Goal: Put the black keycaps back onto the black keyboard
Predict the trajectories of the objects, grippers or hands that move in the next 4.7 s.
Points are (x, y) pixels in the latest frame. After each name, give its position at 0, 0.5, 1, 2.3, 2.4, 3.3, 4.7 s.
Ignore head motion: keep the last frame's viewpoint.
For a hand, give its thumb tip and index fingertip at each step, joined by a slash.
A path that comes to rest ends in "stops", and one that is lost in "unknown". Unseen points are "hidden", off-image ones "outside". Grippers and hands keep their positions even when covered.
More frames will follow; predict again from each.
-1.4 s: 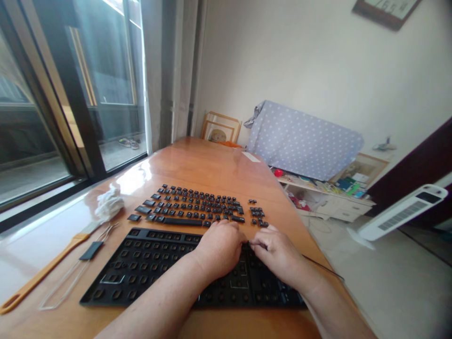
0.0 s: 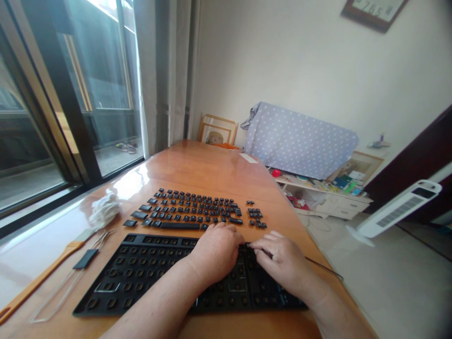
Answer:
right hand: (259, 252)/(248, 253) (260, 249)/(250, 251) (263, 236)/(255, 235) (279, 223)/(272, 219) (283, 221)/(276, 217) (260, 203)/(257, 205) (250, 201)/(250, 203)

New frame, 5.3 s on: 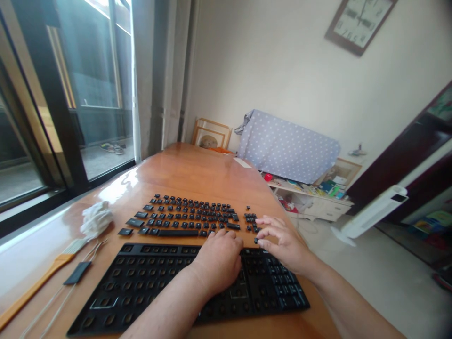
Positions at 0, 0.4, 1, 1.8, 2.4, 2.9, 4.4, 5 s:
small black keycap: (256, 241) (253, 250) stops
small black keycap: (248, 207) (248, 207) (248, 207) (248, 207) (248, 207) (248, 207) (248, 207) (255, 228)
right hand: (260, 241)/(258, 241) (257, 251)/(255, 253) (258, 250)/(256, 253) (256, 252)/(254, 255) (262, 250)/(253, 250) (264, 256)/(254, 257) (247, 206)/(247, 203) (261, 230)/(255, 229)

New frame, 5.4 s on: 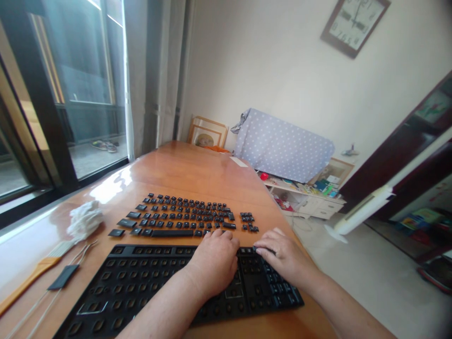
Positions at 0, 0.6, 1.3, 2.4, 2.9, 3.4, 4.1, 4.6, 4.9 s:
right hand: (259, 250)/(255, 251) (258, 252)/(255, 256) (256, 250)/(259, 263) (264, 257)/(256, 260) (266, 253)/(259, 256) (258, 219)/(255, 221) (243, 212)/(244, 209) stops

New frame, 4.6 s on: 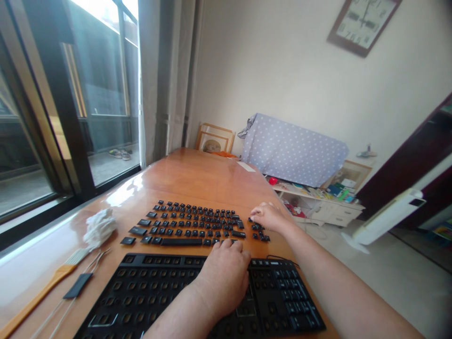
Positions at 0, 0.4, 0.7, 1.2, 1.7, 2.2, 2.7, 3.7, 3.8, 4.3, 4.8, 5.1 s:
small black keycap: (251, 219) (250, 219) (253, 227) (258, 269) (255, 270) (255, 269) (255, 270) stops
right hand: (251, 217)/(254, 214) (250, 218)/(253, 217) (256, 225)/(255, 224) (263, 274)/(259, 270) (261, 275)/(258, 273) (261, 275)/(257, 275) (262, 276)/(255, 276) (267, 283)/(257, 282) (267, 282)/(257, 282) (267, 279)/(259, 282) (266, 222)/(264, 224) (257, 217)/(261, 214)

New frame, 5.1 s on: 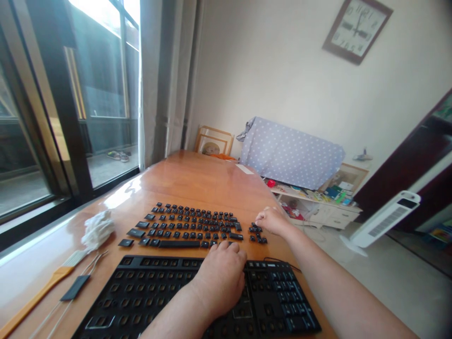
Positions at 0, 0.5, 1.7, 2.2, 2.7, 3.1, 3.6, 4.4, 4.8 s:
small black keycap: (254, 224) (253, 224) (248, 222) (252, 227) (259, 271) (259, 271) (258, 272) stops
right hand: (255, 220)/(259, 217) (254, 221)/(256, 218) (250, 223)/(249, 221) (257, 227)/(255, 226) (265, 276)/(261, 273) (265, 276)/(261, 274) (264, 277)/(261, 279) (267, 277)/(261, 282) (271, 283)/(261, 283)

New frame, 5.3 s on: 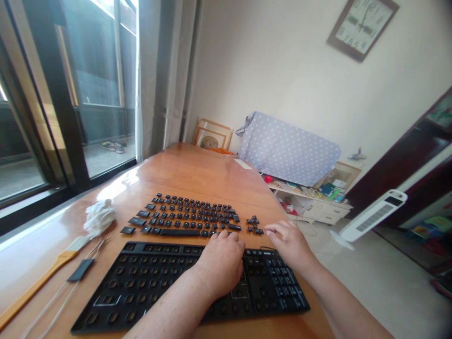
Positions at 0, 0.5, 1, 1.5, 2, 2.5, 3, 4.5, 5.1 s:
small black keycap: (254, 218) (254, 218) (254, 218) (255, 214) (256, 215) (260, 216) (264, 258) (260, 262) (260, 264)
right hand: (269, 232)/(264, 232) (253, 213)/(256, 211) unknown

